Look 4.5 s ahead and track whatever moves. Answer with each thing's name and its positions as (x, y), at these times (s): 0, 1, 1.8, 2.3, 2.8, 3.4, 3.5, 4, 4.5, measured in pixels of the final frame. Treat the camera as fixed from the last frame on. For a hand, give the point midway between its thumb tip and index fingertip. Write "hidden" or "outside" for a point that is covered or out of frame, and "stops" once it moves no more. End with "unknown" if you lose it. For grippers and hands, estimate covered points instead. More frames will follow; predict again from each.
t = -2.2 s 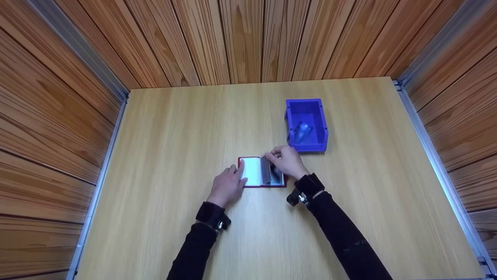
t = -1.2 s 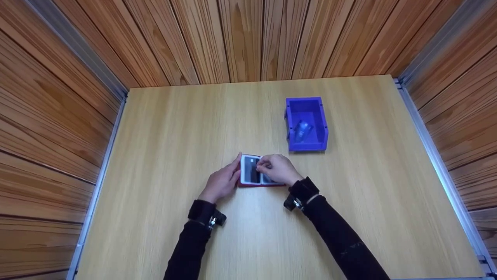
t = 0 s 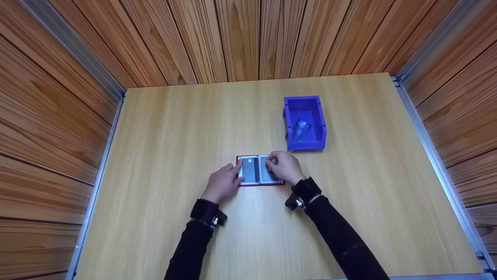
plain black chip card: (250, 170) (249, 170) (251, 170) (257, 169) (264, 168) (265, 168) (265, 168) (266, 156) (295, 120)
right hand: (270, 163) (260, 171) (262, 170) (268, 169) (276, 169) (277, 168) (276, 168) (279, 156) (307, 122)

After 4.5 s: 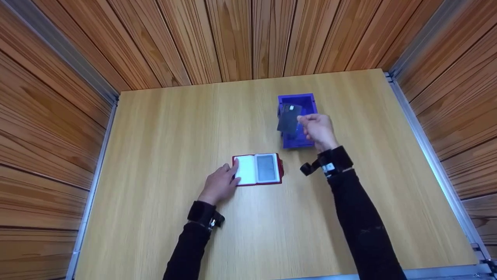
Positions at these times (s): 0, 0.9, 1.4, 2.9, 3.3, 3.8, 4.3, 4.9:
plain black chip card: (289, 118) (305, 116) (298, 124) (292, 130) stops
right hand: (301, 120) (317, 118) (309, 122) (306, 132) (303, 132) (294, 126) (270, 151) (266, 169)

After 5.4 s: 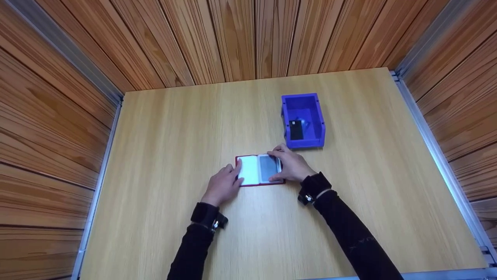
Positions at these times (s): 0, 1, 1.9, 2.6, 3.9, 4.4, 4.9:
black VIP card: (268, 169) (267, 170) (255, 169) stops
right hand: (271, 167) (272, 165) (261, 165) (259, 169) (262, 171) stops

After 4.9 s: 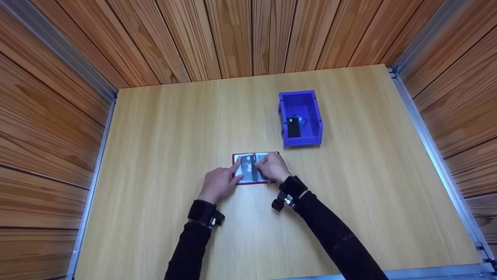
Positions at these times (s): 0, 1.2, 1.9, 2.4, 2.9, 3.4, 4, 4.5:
black VIP card: (249, 168) (264, 164) (270, 152) (295, 111) (302, 112) (297, 122) stops
right hand: (261, 169) (276, 164) (282, 152) (306, 114) (313, 114) (307, 123) (308, 126) (309, 128)

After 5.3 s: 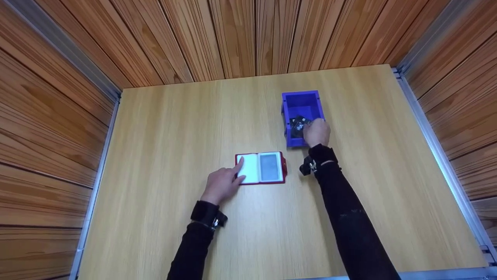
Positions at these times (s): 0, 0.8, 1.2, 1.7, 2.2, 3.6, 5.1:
right hand: (310, 127) (291, 129) (274, 152) (271, 163) (272, 168) (272, 169) (273, 162)

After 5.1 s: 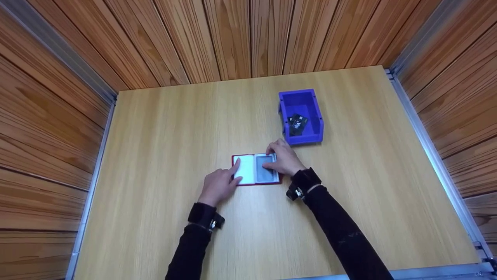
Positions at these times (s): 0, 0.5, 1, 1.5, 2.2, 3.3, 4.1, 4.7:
black VIP card: (264, 169) (264, 168) (264, 169) (263, 170) (254, 168) (248, 169) stops
right hand: (269, 162) (266, 166) (266, 166) (269, 166) (257, 160) (256, 168) (258, 164) (258, 169)

